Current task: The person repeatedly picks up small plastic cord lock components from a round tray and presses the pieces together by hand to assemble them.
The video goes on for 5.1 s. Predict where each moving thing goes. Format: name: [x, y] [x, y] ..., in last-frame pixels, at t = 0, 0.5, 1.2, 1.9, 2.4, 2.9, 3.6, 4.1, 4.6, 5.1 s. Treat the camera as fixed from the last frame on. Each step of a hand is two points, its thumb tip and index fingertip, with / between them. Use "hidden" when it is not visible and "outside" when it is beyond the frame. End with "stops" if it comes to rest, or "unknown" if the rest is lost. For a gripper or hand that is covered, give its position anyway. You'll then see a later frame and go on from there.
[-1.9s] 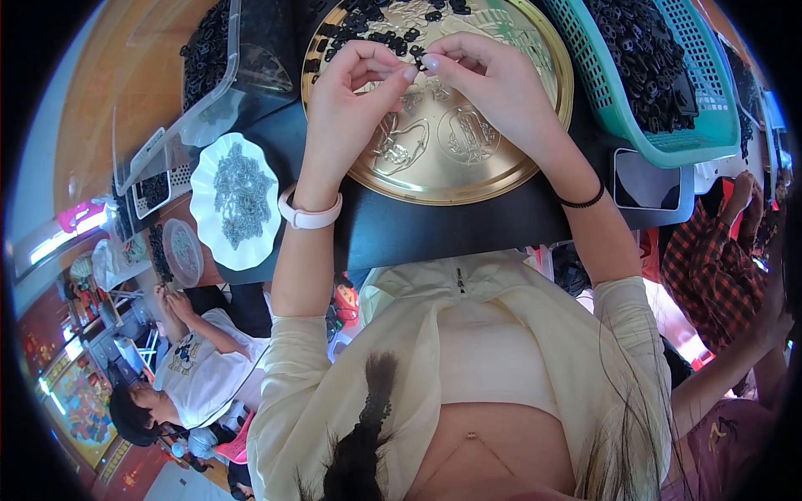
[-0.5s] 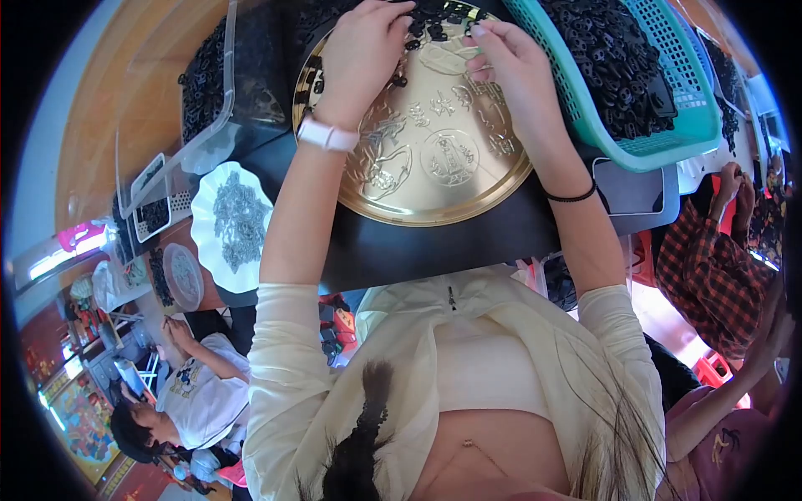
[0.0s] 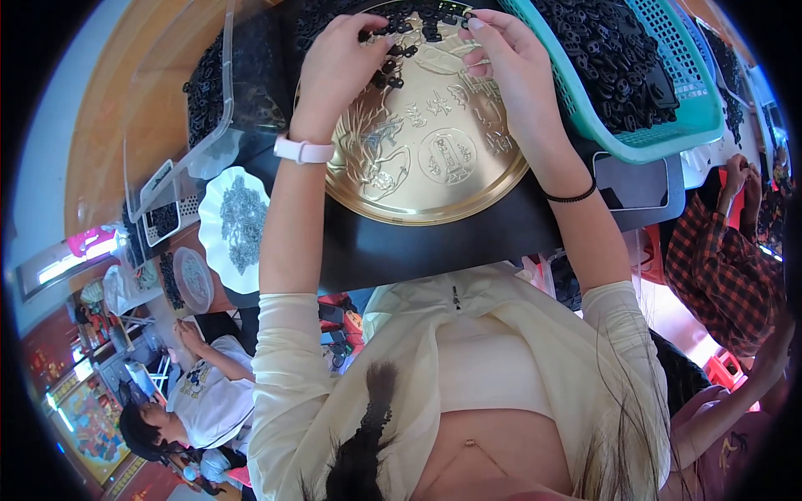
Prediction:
small black cord lock plunger: [466, 19] [468, 18] [442, 29] [415, 51] [406, 67] hidden hidden hidden hidden hidden
black oval cord lock housing: hidden [379, 50] [376, 38] [394, 51] [393, 67] [401, 56] hidden hidden hidden hidden
small black cord lock plunger: hidden hidden hidden hidden hidden hidden [418, 83] [409, 75] [399, 77] [394, 82]
left hand: [389, 41]/[384, 26] [376, 53]/[380, 43] [363, 42]/[365, 21] [388, 66]/[379, 39] [376, 80]/[383, 58] [372, 72]/[373, 52] [391, 126]/[387, 117] [384, 100]/[379, 95] [391, 96]/[387, 81] [387, 98]/[382, 86]
right hand: [476, 25]/[470, 18] [478, 27]/[470, 18] [454, 36]/[447, 25] [428, 57]/[423, 43] [416, 73]/[399, 46] [429, 45]/[406, 28] [437, 88]/[421, 72] [417, 84]/[409, 75] [409, 80]/[397, 71] [406, 90]/[400, 78]

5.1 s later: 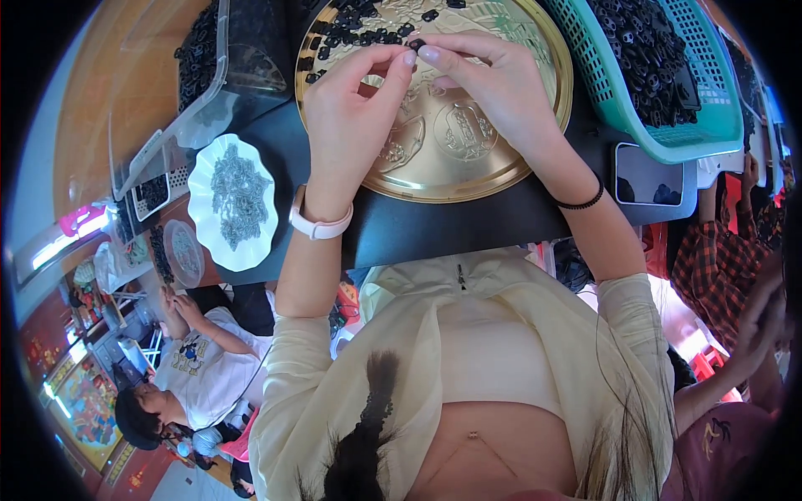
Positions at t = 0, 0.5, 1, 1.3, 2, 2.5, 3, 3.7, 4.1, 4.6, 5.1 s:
small black cord lock plunger: [417, 45] [437, 41] [445, 24] [440, 15] [436, 14] [442, 16] hidden hidden hidden hidden hidden
black oval cord lock housing: hidden hidden hidden [403, 20] [393, 17] [417, 19] [390, 42] [465, 21] [559, 91] [559, 78] hidden
left hand: [408, 61]/[403, 48] [397, 58]/[393, 38] [369, 7]/outside [386, 17]/[405, 5] [387, 30]/[386, 8] [412, 34]/[412, 7] [388, 50]/[390, 27] [390, 23]/outside [464, 104]/[469, 72] [550, 83]/[547, 61] outside
right hand: [430, 54]/[423, 42] [444, 56]/[432, 41] [450, 36]/[442, 23] [448, 36]/[439, 7] [446, 37]/[435, 7] [454, 37]/[441, 7] [434, 40]/[411, 19] outside outside [662, 7]/outside [431, 53]/[409, 50]

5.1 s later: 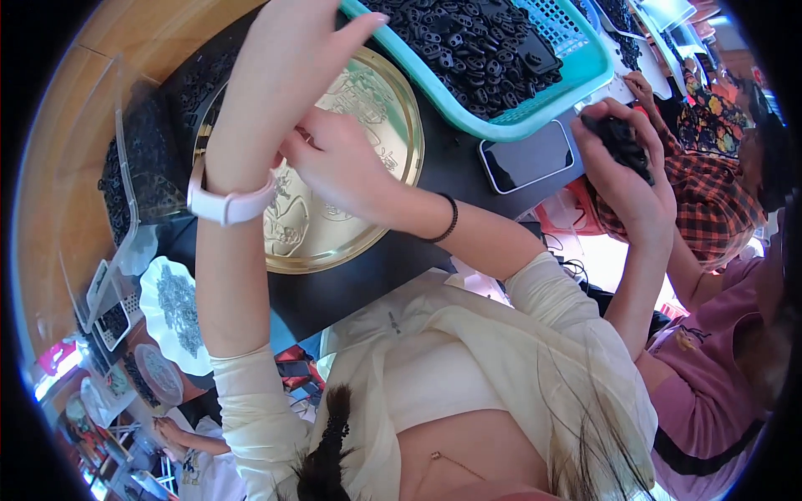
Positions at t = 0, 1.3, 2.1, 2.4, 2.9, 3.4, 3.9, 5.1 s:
small black cord lock plunger: hidden [290, 115] [311, 81] [327, 67] [338, 63] [325, 72] [291, 105] [284, 132]
left hand: outside [253, 150]/[253, 141] [259, 154]/[258, 140] [238, 128]/[237, 113] [268, 80]/[267, 66] [286, 177]/[282, 166] [275, 130]/[271, 120] [282, 142]/[260, 140]
right hand: [291, 137]/[274, 140] [299, 116]/[291, 108] [319, 82]/[314, 80] [331, 70]/[322, 63] [342, 66]/[335, 61] [328, 68]/[322, 66] [298, 104]/[289, 98] [293, 132]/[286, 122]

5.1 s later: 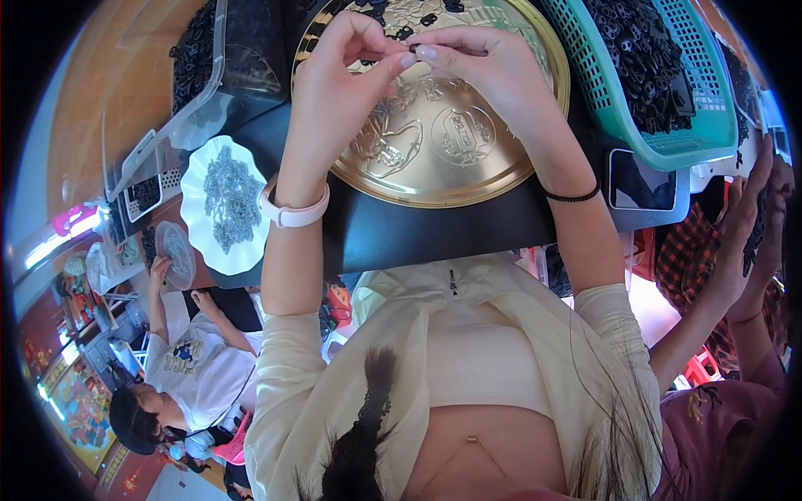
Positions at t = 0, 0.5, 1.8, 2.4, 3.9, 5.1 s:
small black cord lock plunger: [415, 50] [430, 31] [427, 24] [422, 32] hidden hidden
black oval cord lock housing: hidden hidden [401, 24] [409, 28] [418, 33] hidden
left hand: [409, 59]/[385, 48] [385, 50]/[380, 33] [392, 31]/[400, 16] [397, 39]/[404, 29] [406, 51]/[422, 38] [363, 64]/[362, 48]
right hand: [425, 54]/[417, 41] [439, 34]/[427, 22] [441, 27]/[432, 14] [435, 35]/[427, 21] [430, 37]/[387, 25] [474, 13]/outside

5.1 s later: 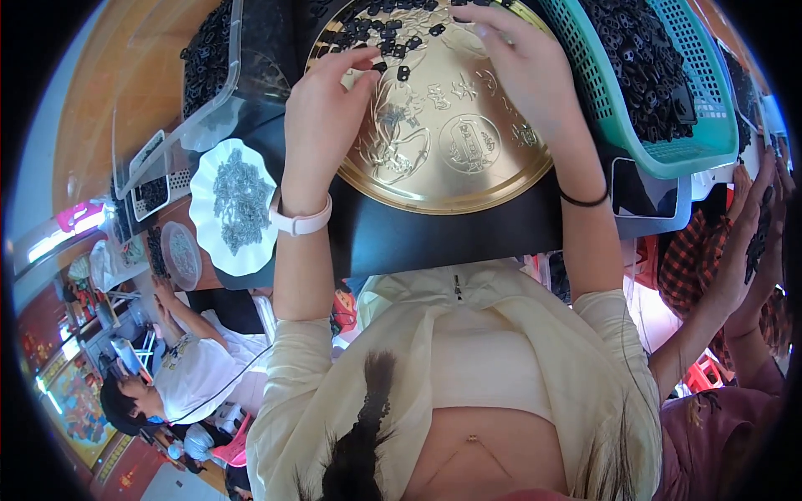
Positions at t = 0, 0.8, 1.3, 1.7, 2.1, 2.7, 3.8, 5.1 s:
small black cord lock plunger: [462, 18] [455, 32] [432, 55] [421, 54] [418, 65] [447, 40] [470, 22] [432, 32]
left hand: [375, 73]/[374, 57] [373, 82]/[374, 66] [380, 89]/[374, 81] [399, 69]/[396, 48] [406, 76]/[395, 61] [378, 78]/[376, 55] [406, 8]/outside [378, 47]/[388, 33]
right hand: [482, 25]/[467, 9] [465, 38]/[461, 35] [443, 49]/[435, 42] [430, 70]/[423, 51] [432, 72]/[425, 57] [455, 63]/[446, 49] [480, 27]/[473, 5] [440, 52]/[430, 20]

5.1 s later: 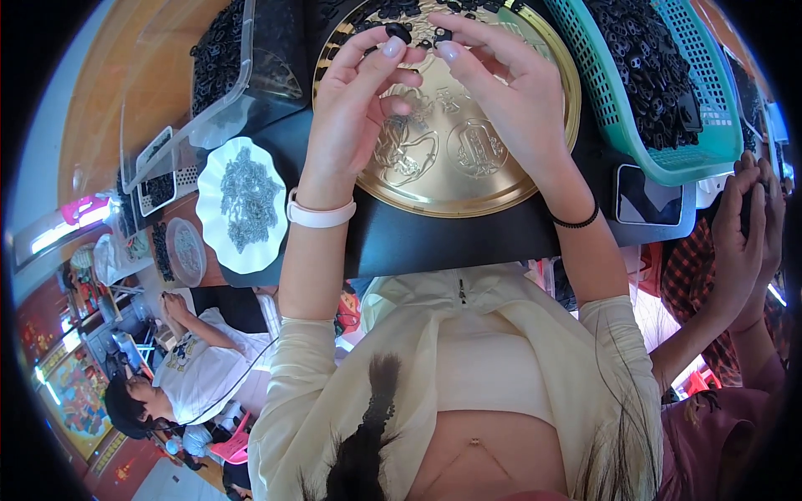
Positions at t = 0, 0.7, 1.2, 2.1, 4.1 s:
black oval cord lock housing: [397, 33] [408, 39] [415, 48] [411, 44] [427, 48]
left hand: [388, 51]/[398, 36] [400, 55]/[402, 36] [402, 55]/[403, 33] [398, 53]/[400, 34] [407, 57]/[410, 38]
right hand: [450, 56]/[440, 24] [446, 60]/[434, 30] [444, 60]/[433, 30] [442, 57]/[434, 38] [445, 63]/[413, 49]

